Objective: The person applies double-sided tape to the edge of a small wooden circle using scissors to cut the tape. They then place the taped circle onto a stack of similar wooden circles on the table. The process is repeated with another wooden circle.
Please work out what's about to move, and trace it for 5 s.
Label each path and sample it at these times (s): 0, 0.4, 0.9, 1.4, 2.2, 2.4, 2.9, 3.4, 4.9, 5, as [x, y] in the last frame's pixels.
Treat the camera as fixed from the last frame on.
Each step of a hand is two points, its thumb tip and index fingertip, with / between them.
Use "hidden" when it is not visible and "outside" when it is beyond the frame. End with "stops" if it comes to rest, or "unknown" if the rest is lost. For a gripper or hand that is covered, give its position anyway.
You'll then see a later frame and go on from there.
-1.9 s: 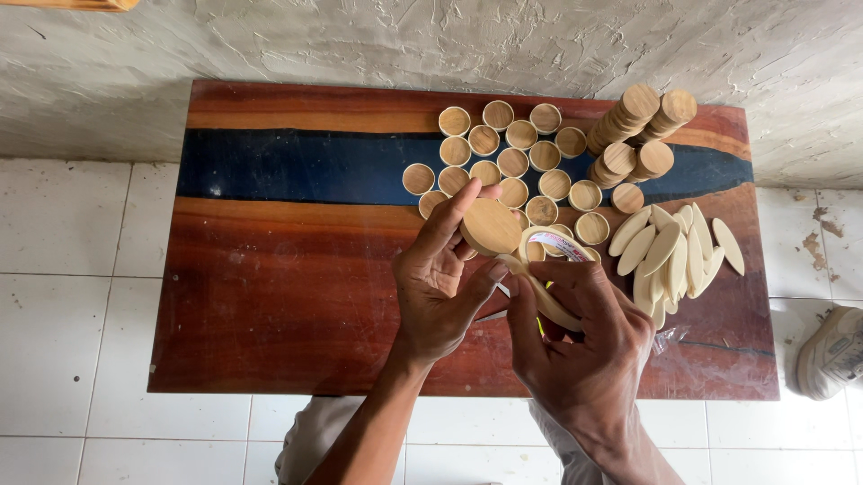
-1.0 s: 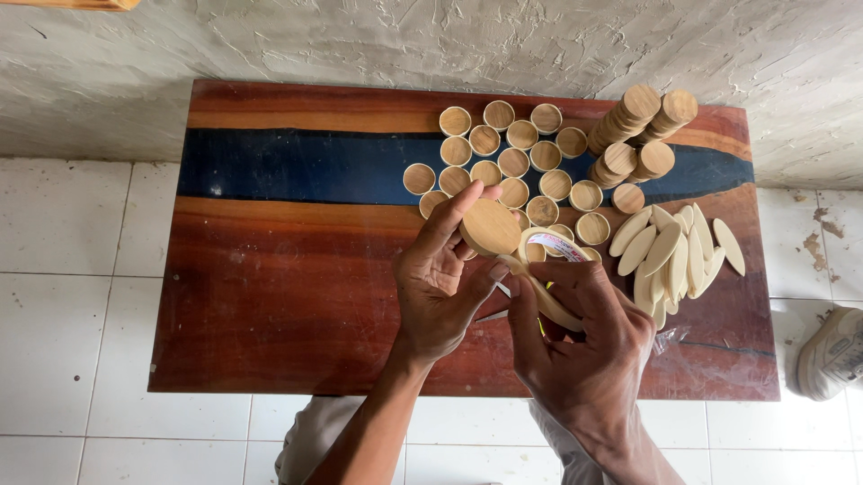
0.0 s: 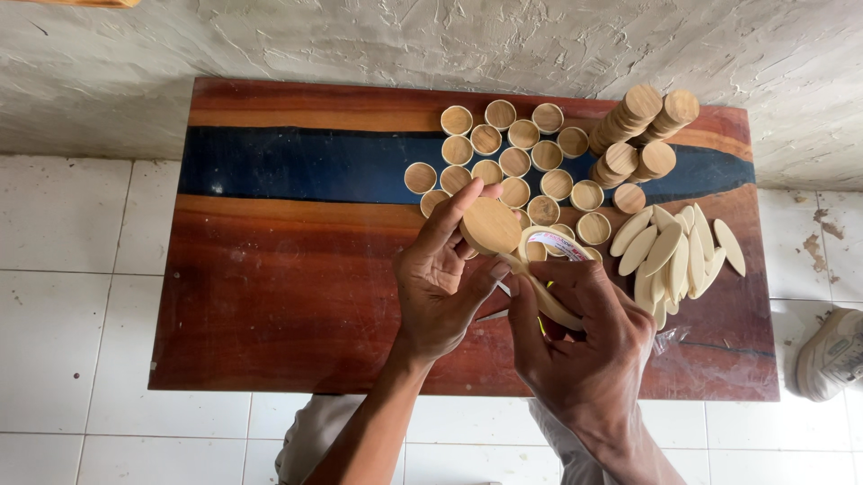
round wooden disc: [491, 226] [491, 226] [491, 229] [490, 228] [491, 235] [491, 237] [491, 239] [486, 233] [488, 244] [490, 244]
roll of double-sided tape: [560, 275] [558, 275] [559, 269] [564, 252] [571, 252] [572, 254] [572, 259] [563, 262] [573, 248] [575, 252]
left hand: [504, 263]/[478, 186] [503, 264]/[477, 189] [499, 262]/[464, 175] [492, 258]/[479, 195] [491, 270]/[473, 204] [490, 279]/[474, 208] [510, 283]/[477, 206] [501, 270]/[471, 200] [486, 279]/[469, 214] [483, 278]/[474, 215]
right hand: [518, 274]/[533, 279] [515, 274]/[532, 279] [514, 269]/[535, 272] [521, 257]/[537, 277] [514, 263]/[542, 280] [519, 266]/[544, 288] [521, 267]/[543, 289] [514, 282]/[536, 280] [514, 268]/[545, 289] [513, 272]/[544, 293]

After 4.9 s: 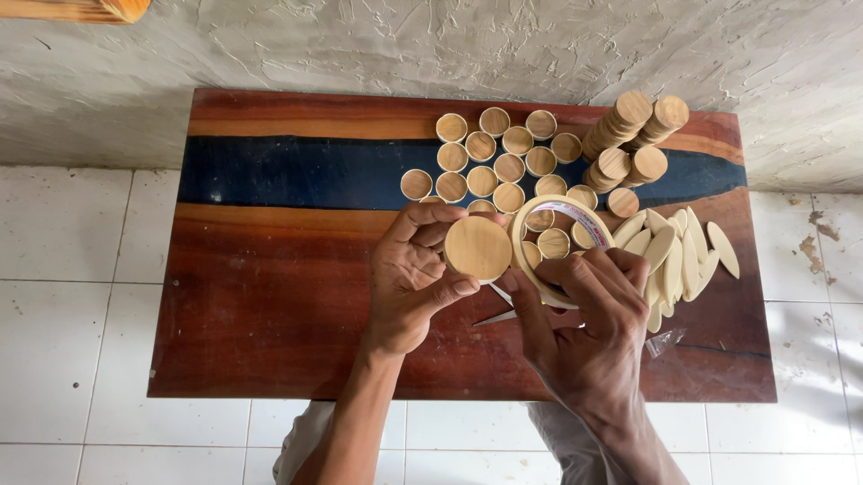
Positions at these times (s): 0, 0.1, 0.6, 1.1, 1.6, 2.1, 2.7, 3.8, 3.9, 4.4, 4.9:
round wooden disc: [479, 248] [481, 248] [489, 234] [457, 231] [470, 242] [474, 249] [478, 242] [477, 248] [477, 250] [479, 256] [481, 243]
roll of double-sided tape: [562, 251] [564, 254] [565, 255] [535, 259] [556, 250] [558, 251] [556, 256] [558, 249] [558, 249] [555, 251] [556, 257]
left hand: [477, 282]/[460, 219] [474, 281]/[465, 220] [497, 285]/[469, 204] [467, 262]/[441, 203] [473, 278]/[460, 212] [475, 285]/[461, 216] [470, 270]/[459, 215] [481, 286]/[462, 216] [480, 287]/[463, 218] [479, 296]/[464, 222] [503, 286]/[479, 208]
right hand: [505, 271]/[536, 291] [504, 275]/[535, 295] [507, 263]/[536, 289] [502, 296]/[513, 293] [502, 271]/[533, 297] [507, 272]/[536, 296] [499, 272]/[529, 299] [512, 273]/[531, 291] [511, 273]/[532, 291] [509, 276]/[527, 293] [510, 262]/[529, 294]

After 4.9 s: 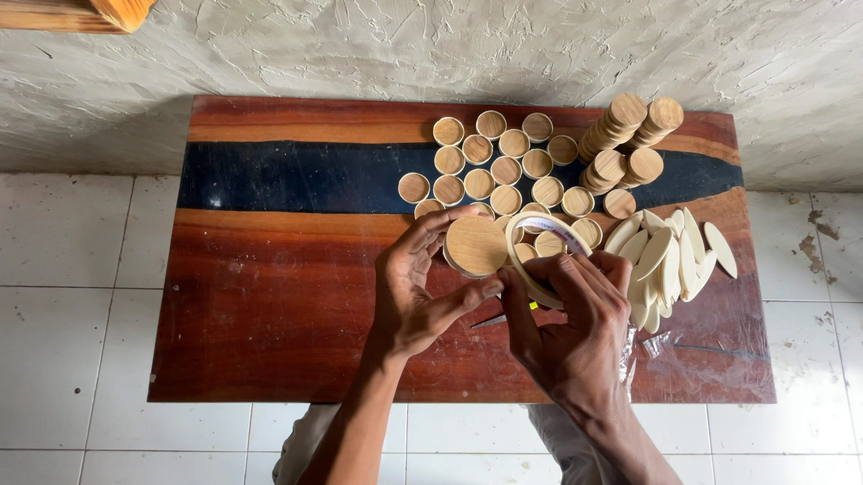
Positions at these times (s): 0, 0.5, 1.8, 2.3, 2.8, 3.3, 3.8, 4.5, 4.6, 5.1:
roll of double-sided tape: [550, 259] [539, 258] [532, 261] [530, 255] [532, 251] [532, 252] [530, 252] [536, 245] stops
left hand: [498, 288]/[474, 210] [480, 281]/[466, 215] [476, 276]/[478, 229] [480, 282]/[484, 229] [476, 282]/[483, 224] [473, 287]/[485, 228] [471, 294]/[486, 232] [476, 286]/[486, 215] [477, 290]/[487, 223] [485, 292]/[494, 231]
right hand: [505, 264]/[524, 295] [506, 272]/[519, 284] [493, 274]/[523, 274] [501, 265]/[521, 269] [501, 264]/[520, 267] [500, 270]/[518, 268] [504, 271]/[523, 261] [504, 265]/[524, 254] [502, 270]/[524, 247] [493, 267]/[487, 243]

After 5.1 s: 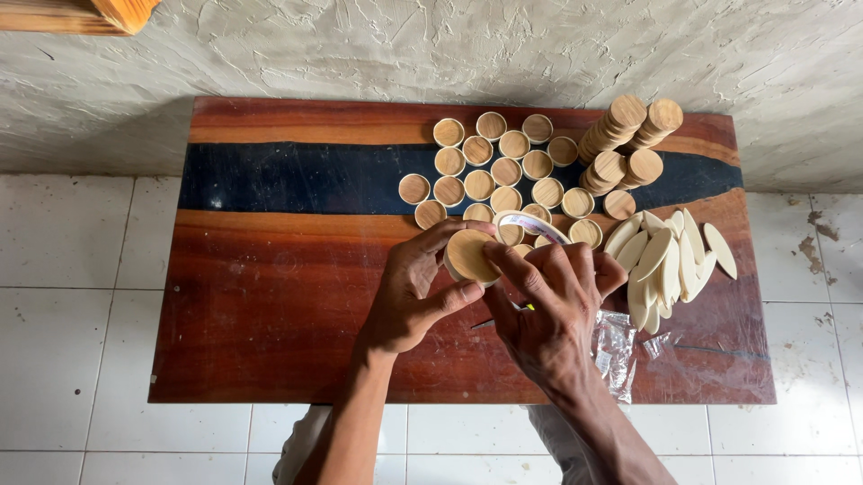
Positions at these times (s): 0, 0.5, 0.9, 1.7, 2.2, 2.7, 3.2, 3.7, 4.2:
round wooden disc: [473, 256] [491, 247] [491, 244] [437, 238] [442, 256] [445, 269] [446, 273] [449, 272] [451, 260]
roll of double-sided tape: [535, 247] [552, 241] [553, 238] [507, 269] [531, 260] stops
left hand: [484, 292]/[494, 232] [523, 269]/[457, 225] [521, 265]/[464, 228] [448, 263]/[430, 217] [443, 285]/[440, 232] [441, 302]/[447, 239] [439, 308]/[450, 241] [436, 300]/[455, 241] [443, 285]/[467, 227]
right hand: [493, 268]/[487, 244] [519, 257]/[509, 236] [523, 250]/[510, 235] [484, 289]/[484, 298] [496, 278]/[515, 313] [487, 281]/[503, 309] [487, 287]/[502, 309] [483, 295]/[499, 297] [482, 283]/[467, 257]

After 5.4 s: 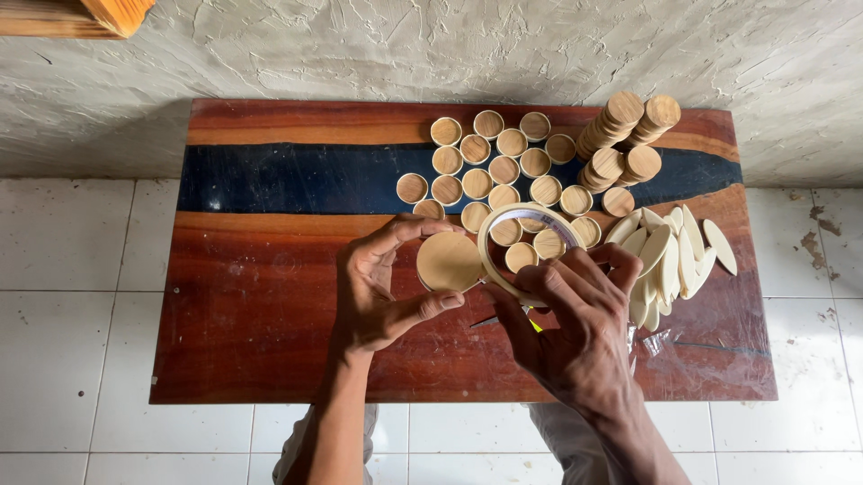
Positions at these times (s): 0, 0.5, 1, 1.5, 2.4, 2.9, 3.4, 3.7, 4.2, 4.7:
round wooden disc: [449, 263] [452, 272] [455, 279] [457, 285] [464, 292] [465, 297] [459, 281] [453, 260] [460, 270] [464, 281]
roll of double-sided tape: [531, 253] [536, 254] [534, 258] [536, 255] [539, 257] [539, 258] [547, 255] [555, 251] [552, 248] [545, 252]
left hand: [459, 301]/[445, 230] [456, 313]/[451, 239] [454, 322]/[460, 248] [452, 330]/[460, 252] [459, 337]/[468, 259] [454, 344]/[472, 262] [457, 328]/[462, 251] [455, 299]/[444, 231] [459, 312]/[459, 243] [460, 326]/[466, 252]
right hand: [490, 280]/[517, 297] [499, 287]/[511, 297] [497, 291]/[520, 302] [509, 292]/[521, 296] [515, 292]/[519, 293] [517, 295]/[518, 296] [525, 291]/[529, 294] [521, 285]/[532, 297] [526, 280]/[531, 291] [518, 284]/[522, 299]

